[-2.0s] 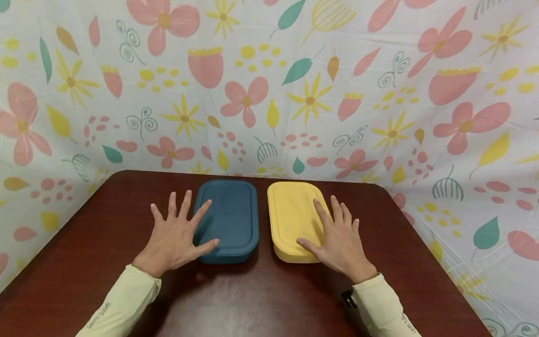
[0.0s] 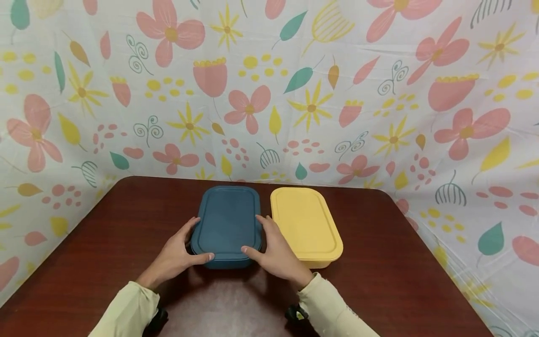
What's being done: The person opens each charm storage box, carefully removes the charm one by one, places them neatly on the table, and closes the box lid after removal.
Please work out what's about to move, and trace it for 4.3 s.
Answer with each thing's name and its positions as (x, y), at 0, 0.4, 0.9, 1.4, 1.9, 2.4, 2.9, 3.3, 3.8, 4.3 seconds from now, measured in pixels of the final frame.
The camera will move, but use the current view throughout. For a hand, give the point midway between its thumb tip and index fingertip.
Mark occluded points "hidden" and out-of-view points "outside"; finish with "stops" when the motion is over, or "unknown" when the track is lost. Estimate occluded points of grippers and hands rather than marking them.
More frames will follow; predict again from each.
blue plastic lid: (227, 222) (227, 222) (227, 222) (226, 221) (226, 215) (219, 197) (187, 190) (164, 194) (161, 186) (158, 216)
left hand: (215, 233) (216, 237) (216, 238) (215, 236) (213, 224) (201, 200) (155, 190) (124, 194) (123, 186) (130, 201)
right hand: (258, 230) (250, 233) (250, 239) (249, 236) (251, 225) (254, 209) (239, 191) (225, 186) (220, 186) (217, 194)

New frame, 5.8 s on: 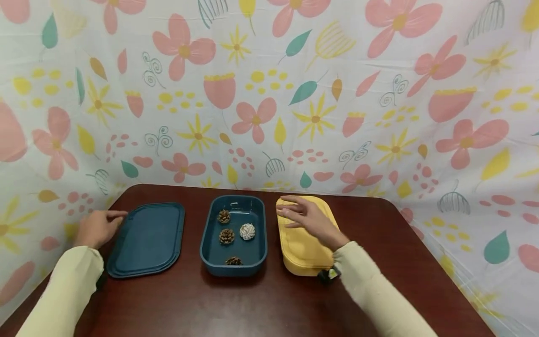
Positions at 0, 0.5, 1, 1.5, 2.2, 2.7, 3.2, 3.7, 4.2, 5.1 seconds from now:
yellow plastic lid: (308, 234) (308, 234) (311, 229) (313, 230) (315, 229) (315, 226) (317, 220) (320, 209) (324, 196) (310, 220)
left hand: (135, 215) (226, 193) (297, 238) (305, 249) (305, 248) (307, 240) (307, 230) (302, 212) (297, 201) (291, 206)
right hand: (289, 203) (335, 209) (338, 236) (336, 246) (344, 244) (345, 239) (347, 231) (353, 213) (356, 204) (338, 203)

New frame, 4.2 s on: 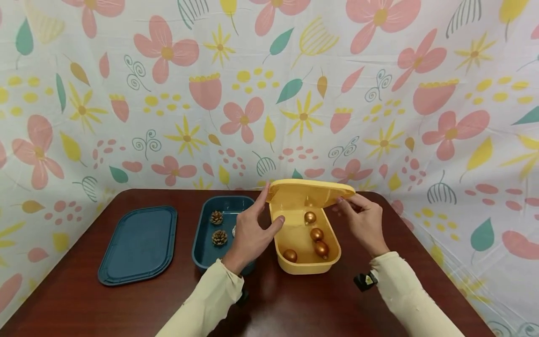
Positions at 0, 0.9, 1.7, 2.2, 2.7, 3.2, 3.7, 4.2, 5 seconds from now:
yellow plastic lid: (310, 193) (298, 217) (305, 223) (352, 216) (388, 237) (371, 234) (364, 236) stops
left hand: (285, 199) (280, 204) (279, 210) (234, 218) (202, 222) (206, 224) (208, 226) (207, 228) (213, 229)
right hand: (344, 200) (327, 199) (332, 206) (378, 201) (408, 218) (393, 226) (397, 228) (398, 216) (317, 192)

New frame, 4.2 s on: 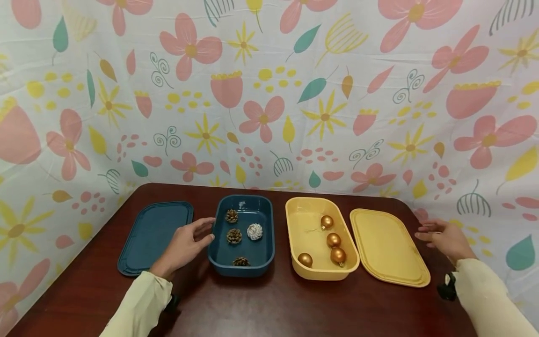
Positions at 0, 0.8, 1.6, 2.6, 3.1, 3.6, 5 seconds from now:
brown pine cone: (241, 262) (241, 262) (241, 262) (241, 262) (237, 258) (237, 255) (231, 303)
left hand: (223, 227) (229, 228) (229, 240) stops
right hand: (424, 226) (337, 197) (270, 228) (248, 260) (244, 259) (243, 254) (237, 302)

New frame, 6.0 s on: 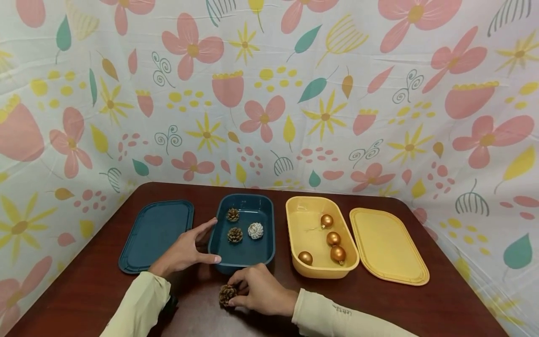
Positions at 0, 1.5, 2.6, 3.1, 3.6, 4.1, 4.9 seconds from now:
brown pine cone: (235, 235) (235, 235) (235, 235) (231, 237) (231, 237) (238, 234) (252, 278)
right hand: (235, 295) (242, 227) (240, 231) (240, 236) (240, 235) (247, 234) (258, 280)

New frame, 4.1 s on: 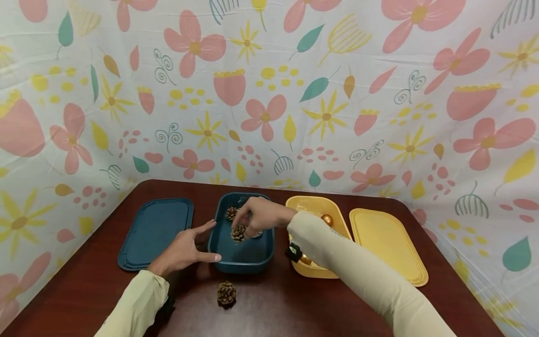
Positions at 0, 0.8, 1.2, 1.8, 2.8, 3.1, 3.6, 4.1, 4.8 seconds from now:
brown pine cone: (238, 232) (251, 277) (251, 296) (247, 298) stops
right hand: (247, 233) (257, 279) (256, 298) (252, 300) (253, 297) (255, 296) (250, 240) (235, 196) (242, 207)

